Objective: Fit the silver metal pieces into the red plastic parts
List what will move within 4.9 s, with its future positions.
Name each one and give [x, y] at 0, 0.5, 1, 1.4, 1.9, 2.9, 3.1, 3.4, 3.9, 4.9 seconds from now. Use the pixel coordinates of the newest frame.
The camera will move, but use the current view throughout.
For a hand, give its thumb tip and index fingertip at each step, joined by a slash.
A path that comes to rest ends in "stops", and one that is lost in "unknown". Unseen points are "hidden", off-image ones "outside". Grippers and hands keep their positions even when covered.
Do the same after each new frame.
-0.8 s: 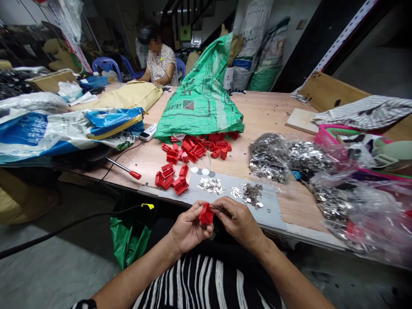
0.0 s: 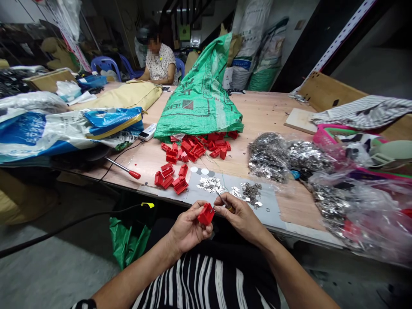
red plastic part: [206, 215] [206, 212] [208, 213] [207, 218] [196, 203] [203, 204] [202, 204] [200, 201] [202, 200] [199, 200]
small yellow-handled screwdriver: [223, 202] [223, 204] [223, 210] [224, 210] hidden hidden hidden [214, 200] [211, 205] [217, 204]
left hand: [204, 207]/[206, 205] [204, 204]/[209, 204] [213, 219]/[214, 207] [209, 225]/[210, 212] [200, 207]/[198, 195] [204, 203]/[204, 190] [203, 204]/[204, 191] [206, 207]/[205, 196] [207, 207]/[209, 194] [206, 203]/[203, 194]
right hand: [216, 205]/[218, 208] [213, 207]/[219, 208] [213, 210]/[213, 204] [214, 215]/[211, 209] [214, 188]/[213, 188] [211, 209]/[209, 214] [210, 213]/[209, 210] [218, 205]/[210, 200] [216, 208]/[211, 208] [218, 205]/[213, 202]

